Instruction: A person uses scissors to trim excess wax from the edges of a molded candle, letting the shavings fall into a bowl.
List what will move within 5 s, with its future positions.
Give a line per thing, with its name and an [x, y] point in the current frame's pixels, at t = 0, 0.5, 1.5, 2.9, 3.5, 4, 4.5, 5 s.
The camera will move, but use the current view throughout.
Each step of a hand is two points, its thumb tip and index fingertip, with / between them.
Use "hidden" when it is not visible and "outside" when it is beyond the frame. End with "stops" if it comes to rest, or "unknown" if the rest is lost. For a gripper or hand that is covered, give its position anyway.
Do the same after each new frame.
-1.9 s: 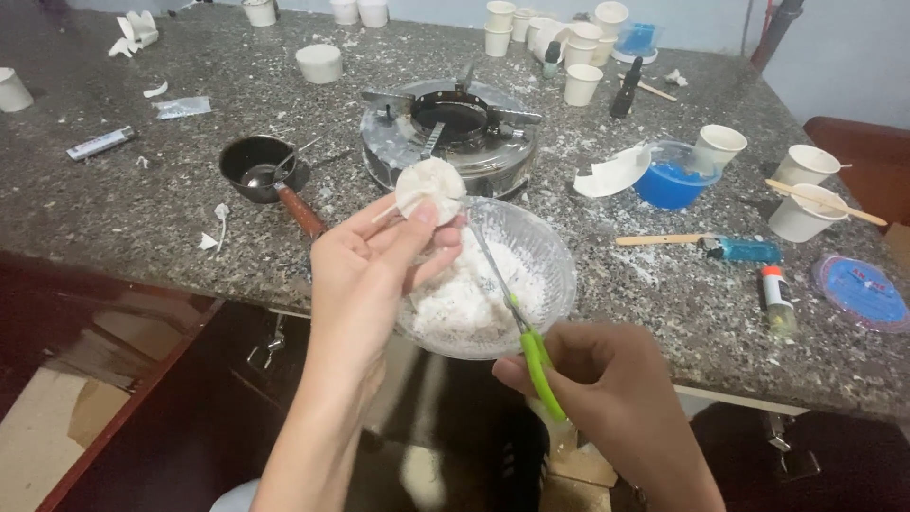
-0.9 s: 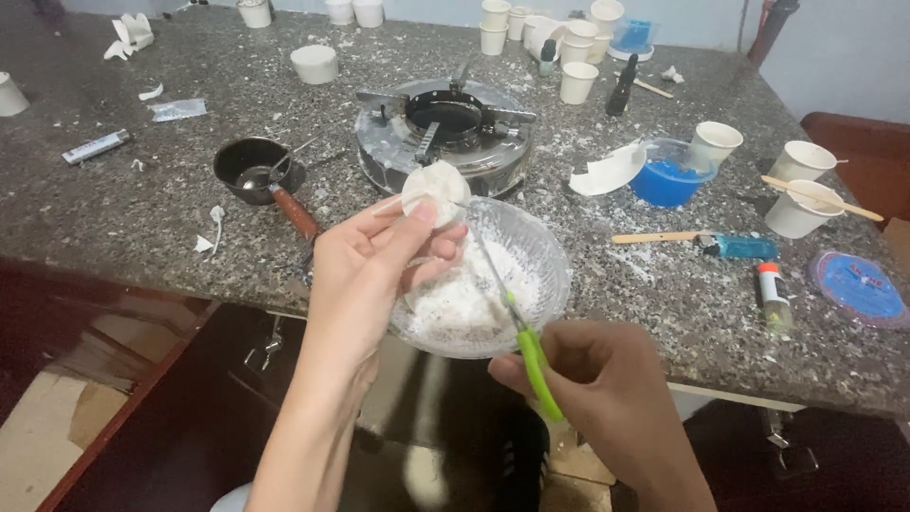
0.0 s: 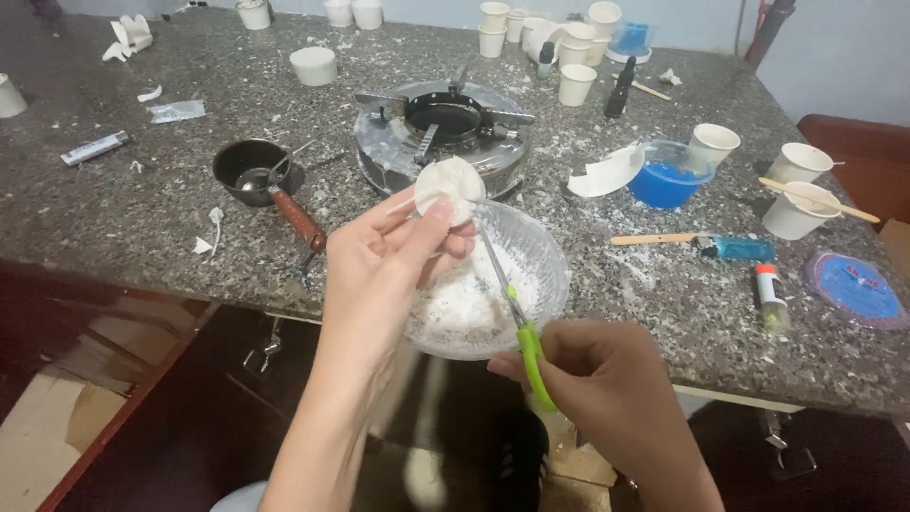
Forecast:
white molded candle with wick: [449, 191] [448, 195] [441, 204] [449, 196] [467, 202] [454, 201] [440, 202] [444, 217]
left hand: [450, 209]/[454, 185] [450, 215]/[460, 201] [440, 219]/[452, 210] [448, 215]/[453, 199] [467, 217]/[472, 200] [457, 216]/[464, 193] [440, 215]/[454, 203] [444, 232]/[455, 211]
right hand: [493, 364]/[538, 403] [487, 363]/[550, 407] [493, 367]/[530, 399] [502, 339]/[541, 393] [505, 346]/[551, 394] [504, 353]/[554, 398] [496, 362]/[532, 399] [496, 368]/[564, 408]

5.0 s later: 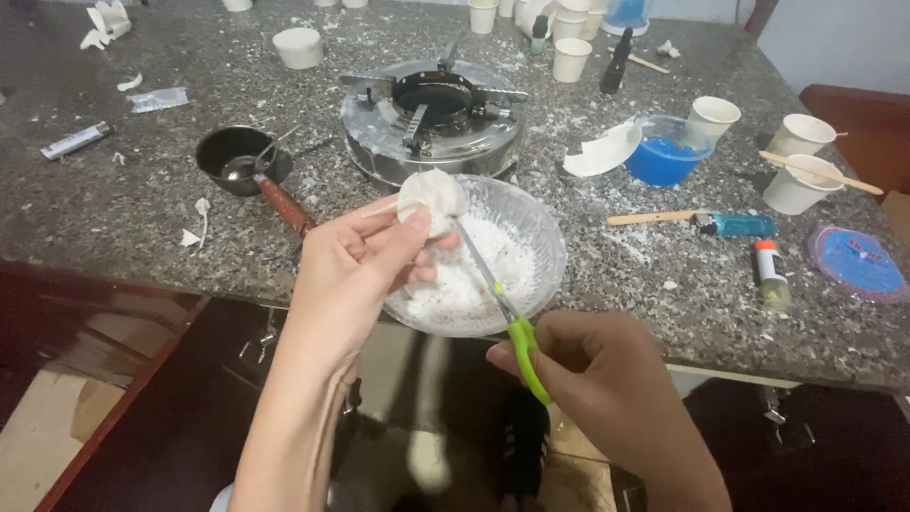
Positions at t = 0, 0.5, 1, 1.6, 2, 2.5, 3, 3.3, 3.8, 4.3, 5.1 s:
white molded candle with wick: [431, 202] [435, 163] [452, 178] [475, 121] [452, 152] [470, 179] [431, 178] [415, 186] [436, 188] [446, 162] [427, 172]
green-handled scissors: [505, 302] [517, 277] [514, 278] [519, 246] [495, 261] [516, 276] [494, 279] [488, 281] [480, 288] [489, 274] [482, 279]
left hand: [430, 218]/[442, 195] [433, 190]/[450, 158] [445, 197]/[466, 204] [471, 144]/[495, 131] [452, 173]/[474, 176] [469, 203]/[489, 195] [422, 202]/[448, 195] [410, 205]/[435, 200] [432, 205]/[456, 190] [438, 180]/[460, 161] [423, 190]/[442, 160]
right hand: [489, 355]/[558, 394] [496, 317]/[577, 356] [488, 307]/[569, 356] [494, 280]/[536, 344] [477, 293]/[517, 362] [491, 317]/[572, 372] [477, 320]/[547, 373] [469, 316]/[535, 374] [458, 327]/[532, 376] [467, 320]/[521, 371] [459, 312]/[534, 363]

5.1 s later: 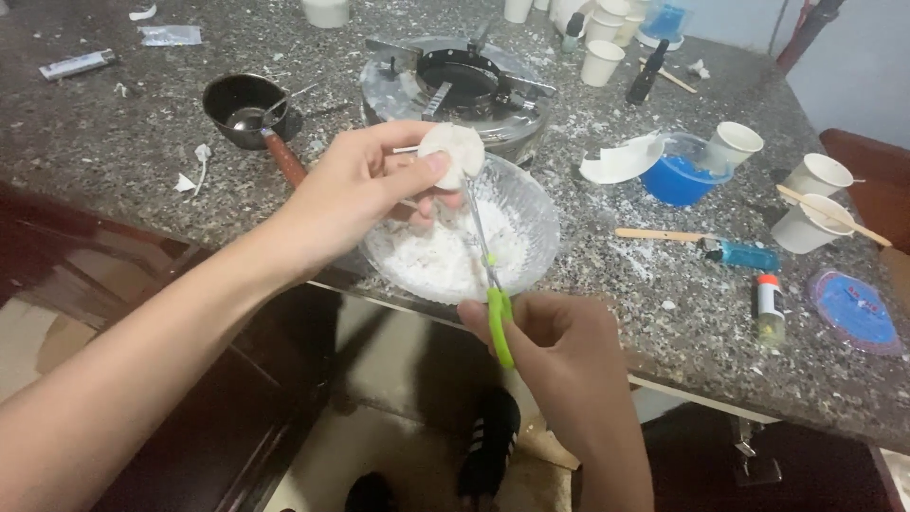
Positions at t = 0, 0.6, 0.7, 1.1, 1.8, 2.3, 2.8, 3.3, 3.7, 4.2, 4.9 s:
white molded candle with wick: [451, 154] [457, 156] [454, 155] [454, 163] [464, 186] [454, 169] [447, 161] [443, 149] [463, 167] [460, 157] [469, 179]
green-handled scissors: [492, 273] [490, 273] [492, 273] [519, 278] [495, 283] [493, 279] [485, 276] [504, 278] [495, 276] [498, 269] [497, 279]
left hand: [444, 172]/[468, 143] [449, 172]/[476, 152] [446, 168]/[474, 147] [447, 182]/[473, 150] [450, 192]/[482, 168] [444, 177]/[475, 166] [437, 161]/[462, 156] [435, 158]/[449, 144] [454, 176]/[467, 159] [453, 167]/[465, 155] [461, 189]/[479, 173]
right hand: [463, 304]/[534, 367] [466, 315]/[518, 367] [471, 316]/[499, 367] [493, 308]/[538, 375] [478, 317]/[531, 376] [475, 321]/[519, 377] [472, 314]/[508, 364] [480, 306]/[504, 370] [470, 305]/[512, 370] [477, 309]/[512, 359] [470, 313]/[533, 370]

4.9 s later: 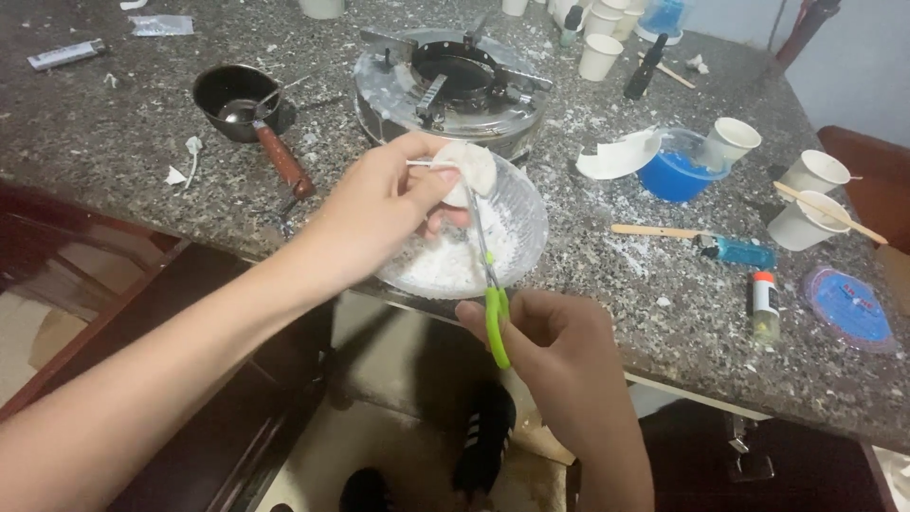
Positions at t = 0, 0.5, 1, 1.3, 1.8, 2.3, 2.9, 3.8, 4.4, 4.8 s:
white molded candle with wick: [464, 171] [448, 162] [465, 156] [460, 148] [433, 156] [446, 171] [448, 160] [437, 161] [434, 156] [471, 168]
left hand: [455, 181]/[474, 165] [439, 165]/[455, 161] [447, 166]/[471, 154] [441, 161]/[466, 147] [414, 161]/[437, 150] [434, 177]/[453, 160] [439, 173]/[458, 153] [424, 169]/[446, 144] [423, 162]/[445, 143] [458, 172]/[470, 148]
right hand: [463, 307]/[526, 364] [473, 315]/[534, 367] [463, 303]/[528, 363] [466, 304]/[522, 361] [457, 300]/[486, 363] [457, 314]/[511, 371] [471, 318]/[527, 376] [455, 311]/[512, 371] [469, 316]/[523, 373] [471, 315]/[524, 374]

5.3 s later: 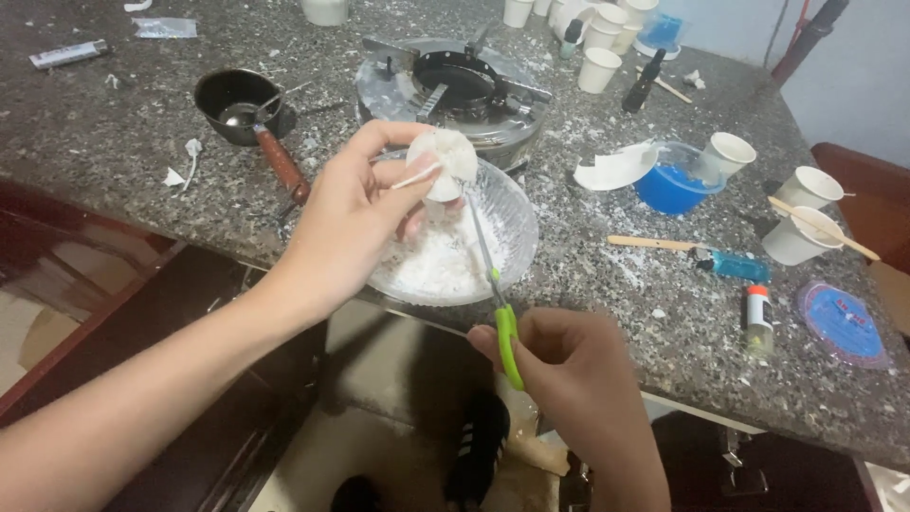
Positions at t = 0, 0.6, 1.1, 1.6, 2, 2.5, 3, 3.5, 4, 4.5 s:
white molded candle with wick: [442, 164] [445, 162] [443, 160] [449, 168] [466, 197] [449, 172] [449, 176] [460, 176] [445, 169] [450, 175]
green-handled scissors: [496, 289] [499, 282] [518, 281] [506, 284] [508, 293] [497, 285] [493, 278] [493, 276] [500, 273] [493, 280]
left hand: [438, 175]/[444, 148] [446, 188]/[468, 163] [445, 184]/[465, 175] [446, 197]/[473, 174] [455, 219]/[473, 224] [446, 191]/[472, 188] [450, 197]/[469, 191] [457, 192]/[462, 202] [442, 192]/[458, 186] [451, 199]/[468, 210]
right hand: [473, 331]/[526, 386] [475, 326]/[527, 383] [489, 316]/[502, 361] [479, 327]/[532, 383] [481, 333]/[529, 386] [473, 330]/[522, 380] [464, 316]/[524, 375] [461, 316]/[539, 366] [469, 315]/[506, 375] [460, 322]/[509, 378]

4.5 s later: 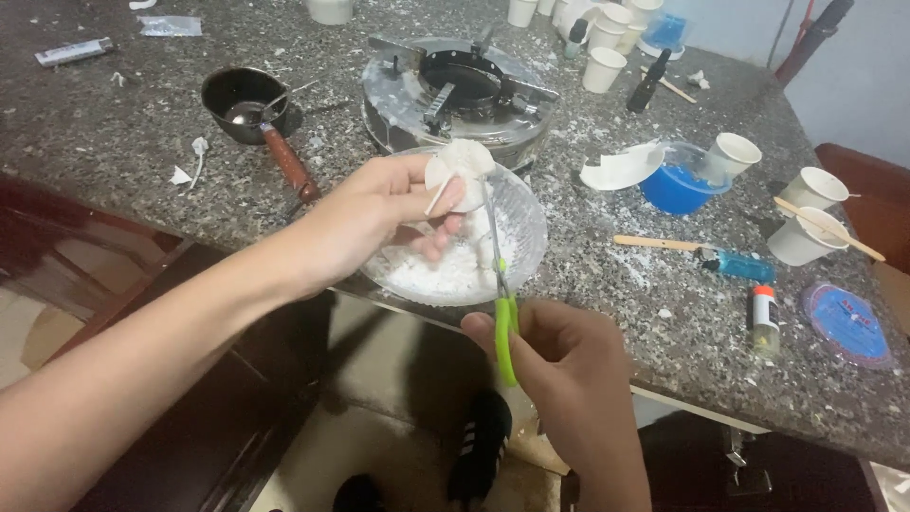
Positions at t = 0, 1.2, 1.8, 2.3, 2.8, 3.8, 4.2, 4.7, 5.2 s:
white molded candle with wick: [459, 174] [459, 185] [454, 180] [458, 185] [465, 194] [466, 171] [453, 171] [446, 201] [450, 186]
green-handled scissors: [502, 279] [502, 284] [510, 284] [507, 294] [508, 299] [522, 273] [510, 275] [495, 291] [493, 293]
left hand: [460, 198]/[477, 209] [456, 210]/[465, 224] [451, 199]/[447, 230] [440, 218]/[450, 230] [462, 211]/[450, 241] [466, 198]/[490, 177] [468, 195]/[489, 186] [470, 235]/[481, 230] [480, 217]/[469, 155]
right hand: [469, 321]/[518, 377] [471, 329]/[532, 382] [496, 324]/[516, 382] [474, 338]/[526, 390] [476, 348]/[559, 390] [507, 320]/[500, 308] [471, 314]/[491, 345] [457, 340]/[536, 376] [458, 339]/[517, 390]

